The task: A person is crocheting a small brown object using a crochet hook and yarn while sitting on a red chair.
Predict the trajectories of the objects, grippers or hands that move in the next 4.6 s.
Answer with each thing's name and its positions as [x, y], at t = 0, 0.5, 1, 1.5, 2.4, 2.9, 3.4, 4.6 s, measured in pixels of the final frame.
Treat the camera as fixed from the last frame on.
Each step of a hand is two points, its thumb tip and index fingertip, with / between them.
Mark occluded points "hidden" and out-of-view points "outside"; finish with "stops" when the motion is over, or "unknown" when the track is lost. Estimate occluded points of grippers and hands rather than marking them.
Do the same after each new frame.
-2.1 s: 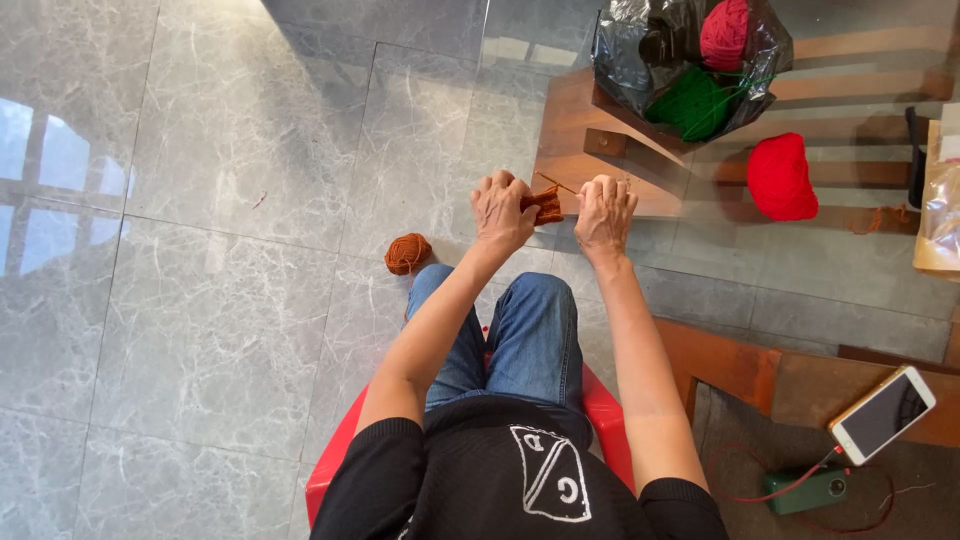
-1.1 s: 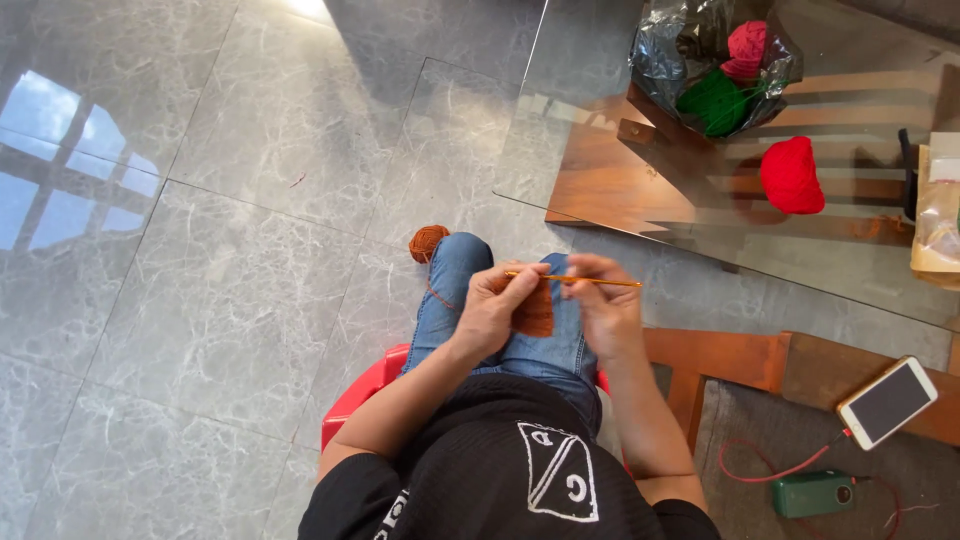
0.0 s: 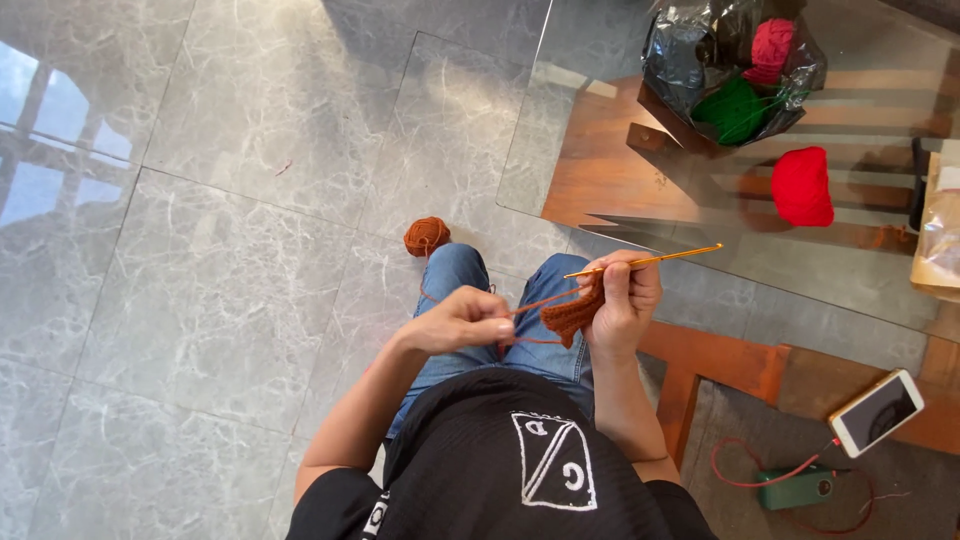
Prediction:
brown crocheted piece: [573, 312] [583, 327] [585, 319] [582, 336] [594, 353] [578, 333] stops
golden crochet hook: [645, 260] [650, 313] [664, 338] [668, 329] [682, 351] [649, 355] [653, 333] [629, 335]
left hand: [514, 331]/[509, 342] [518, 329]/[499, 350] [572, 324]/[563, 316] [556, 328]/[571, 294] [564, 307]/[550, 304] [595, 347]/[557, 249] [599, 336]/[568, 254] [600, 341]/[566, 262]
right hand: [620, 260]/[608, 266] [612, 295]/[606, 303] [637, 305]/[615, 309] [644, 317]/[629, 316] [657, 338]/[644, 331] [619, 322]/[619, 322] [629, 326]/[619, 319] [613, 330]/[621, 333]

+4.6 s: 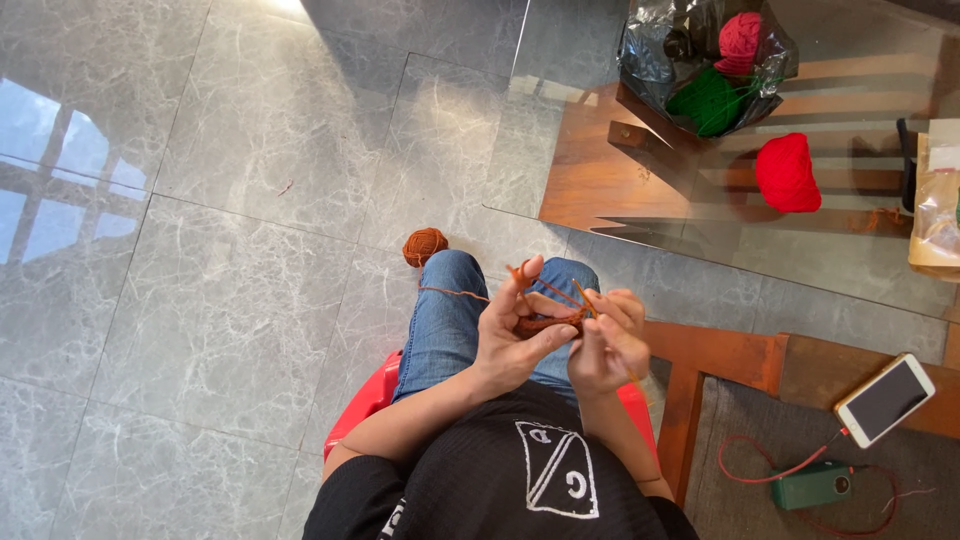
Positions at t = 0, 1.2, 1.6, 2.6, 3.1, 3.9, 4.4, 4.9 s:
brown crocheted piece: [549, 326] [521, 324] [530, 324] [522, 321] [520, 324] [515, 327] [523, 326] [551, 347]
golden crochet hook: [603, 326] [607, 296] [584, 357] [640, 320] [641, 327] [633, 345] [609, 394] [609, 364]
left hand: [576, 334]/[539, 257] [556, 336]/[539, 268] [560, 326]/[529, 268] [561, 337]/[550, 278] [557, 339]/[552, 291] [553, 330]/[546, 312] [557, 329]/[550, 305] [567, 345]/[549, 280]
right hand: [587, 322]/[595, 323] [597, 300]/[592, 301] [556, 322]/[564, 327] [608, 326]/[603, 322] [603, 333]/[599, 328] [592, 346]/[592, 335] [563, 356]/[570, 354] [581, 357]/[586, 351]

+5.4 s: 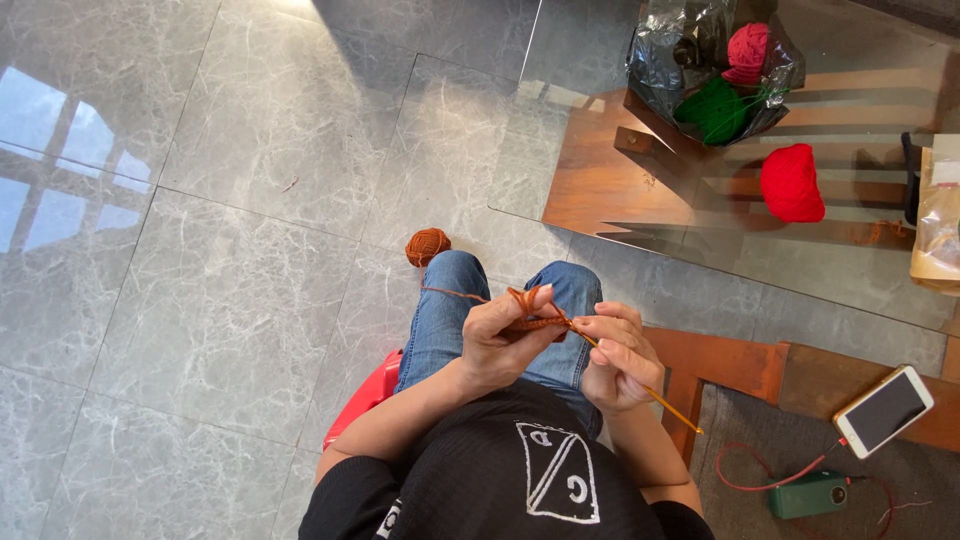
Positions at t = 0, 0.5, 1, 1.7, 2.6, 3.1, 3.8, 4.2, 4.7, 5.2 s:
brown crocheted piece: [537, 324] [540, 334] [536, 327] [525, 358] [493, 454] [467, 485] [470, 482] [469, 470] [470, 464] [477, 463]
golden crochet hook: [630, 375] [650, 364] [651, 358] [601, 409] [571, 516] [575, 479] [545, 486] [532, 499] [544, 507] [542, 524]
left hand: [570, 329]/[557, 290] [575, 347]/[565, 294] [567, 338]/[555, 281] [560, 368]/[537, 307] [515, 452]/[438, 365] [491, 496]/[470, 398] [493, 484]/[474, 396] [504, 470]/[483, 413] [499, 479]/[488, 397] [501, 465]/[486, 403]
right hand: [594, 360]/[596, 351] [617, 350]/[619, 344] [616, 347]/[617, 345] [554, 371]/[558, 373] [533, 501]/[535, 482] [548, 481]/[542, 475] [506, 471]/[506, 461] [495, 474]/[498, 471] [520, 500]/[517, 483] [523, 521]/[521, 505]

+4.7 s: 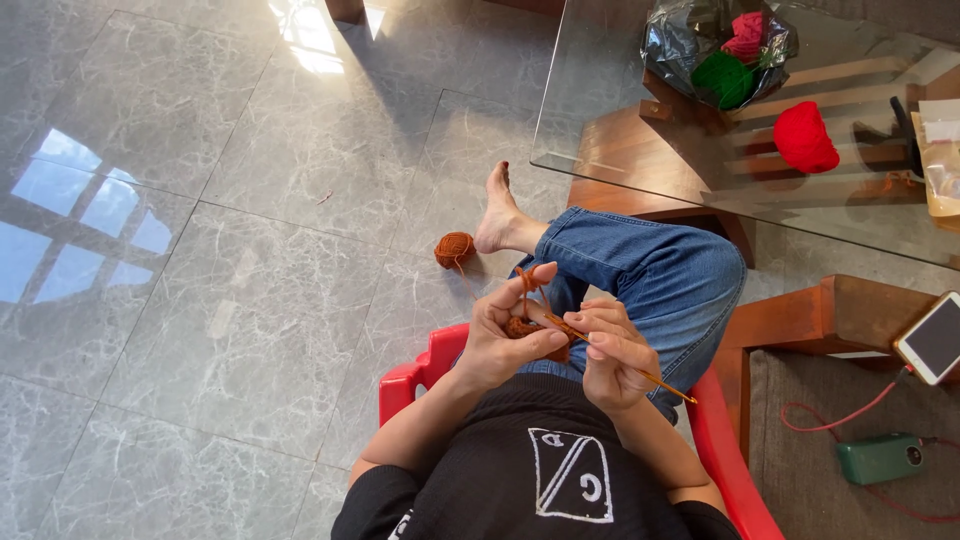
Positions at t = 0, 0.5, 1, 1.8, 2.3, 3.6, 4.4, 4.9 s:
brown crocheted piece: [538, 336] [543, 343] [538, 349] [529, 355] [556, 350] [538, 338] [536, 345] [538, 338]
golden crochet hook: [619, 357] [620, 372] [625, 394] [647, 356] [623, 316] [623, 318] [657, 355] [626, 404]
left hand: [570, 345]/[553, 269] [567, 342]/[549, 283] [554, 342]/[540, 291] [554, 357]/[558, 316] [575, 343]/[542, 262] [568, 352]/[544, 273] [568, 352]/[562, 301] [571, 345]/[540, 283]
right hand: [595, 352]/[589, 342] [600, 372]/[596, 358] [603, 385]/[600, 371] [628, 359]/[615, 352] [615, 314]/[601, 319] [625, 318]/[607, 321] [625, 357]/[615, 349] [586, 375]/[584, 370]

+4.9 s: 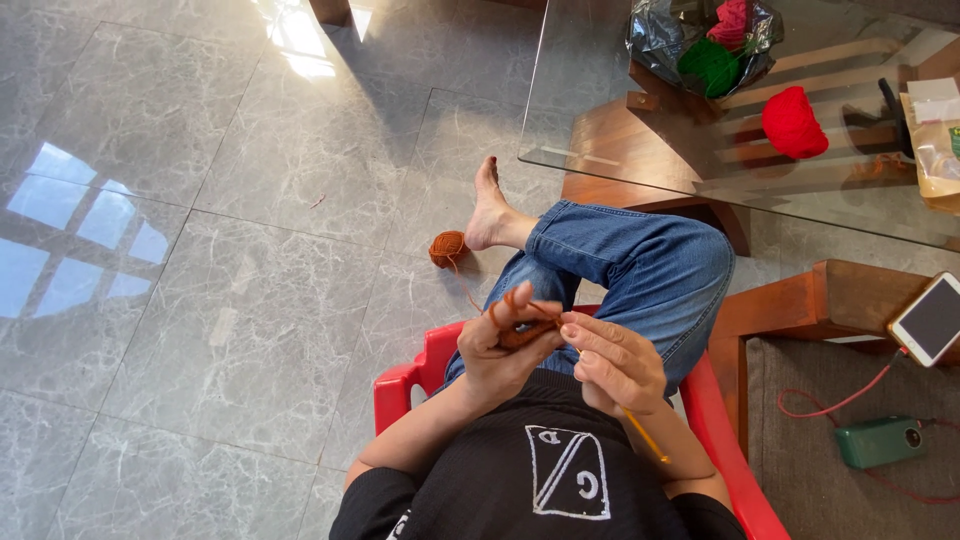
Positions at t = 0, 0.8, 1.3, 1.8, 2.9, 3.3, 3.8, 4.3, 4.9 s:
brown crocheted piece: [528, 333] [529, 329] [525, 326] [545, 337] [532, 340] [523, 342] [522, 352] [538, 337] [600, 383]
golden crochet hook: [618, 396] [582, 365] [634, 367] [611, 337] [627, 370] [638, 377] [617, 323] [599, 318] [664, 328]
left hand: [562, 339]/[528, 278] [555, 336]/[504, 265] [550, 335]/[514, 258] [569, 347]/[538, 275] [559, 350]/[536, 268] [550, 358]/[552, 291] [552, 378]/[563, 331] [567, 344]/[546, 290] [535, 304]/[518, 307]
right hand: [578, 368]/[575, 364] [564, 348]/[555, 347] [605, 363]/[598, 349] [588, 336]/[583, 331] [605, 372]/[597, 357] [611, 377]/[605, 361] [607, 334]/[598, 337] [586, 316]/[579, 315] [677, 327]/[659, 329]

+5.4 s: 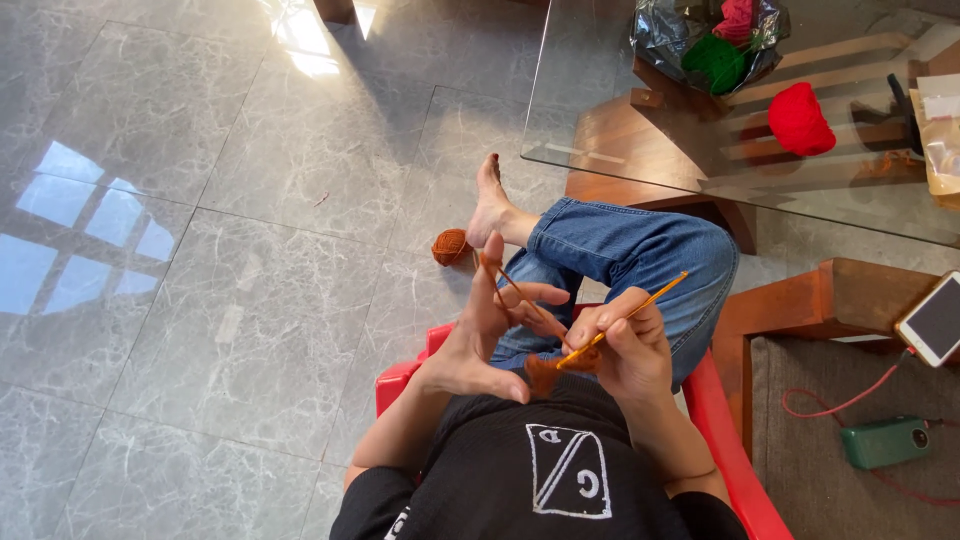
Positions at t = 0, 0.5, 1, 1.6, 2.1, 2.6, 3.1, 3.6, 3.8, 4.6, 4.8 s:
brown crocheted piece: [558, 368] [554, 341] [540, 330] [532, 323] [531, 328] [538, 330] [534, 328] [528, 329] [528, 328] [535, 308] [536, 305]
golden crochet hook: [622, 320] [616, 299] [587, 358] [622, 297] [650, 330] [659, 324] [647, 308] [643, 328] [643, 325] [601, 376] [596, 369]
left hand: [527, 401]/[496, 232] [473, 365]/[510, 286] [558, 332]/[522, 256] [554, 336]/[541, 280] [548, 338]/[539, 292] [573, 342]/[555, 284] [557, 335]/[545, 288] [560, 335]/[551, 292] [563, 334]/[555, 290] [562, 319]/[547, 291] [559, 317]/[538, 279]
right hand: [618, 324]/[606, 328] [612, 302]/[601, 306] [566, 342]/[566, 342] [618, 303]/[606, 302] [630, 335]/[619, 328] [637, 330]/[626, 323] [634, 317]/[621, 314] [622, 336]/[612, 329] [620, 333]/[610, 326] [565, 348]/[570, 339] [566, 350]/[570, 338]

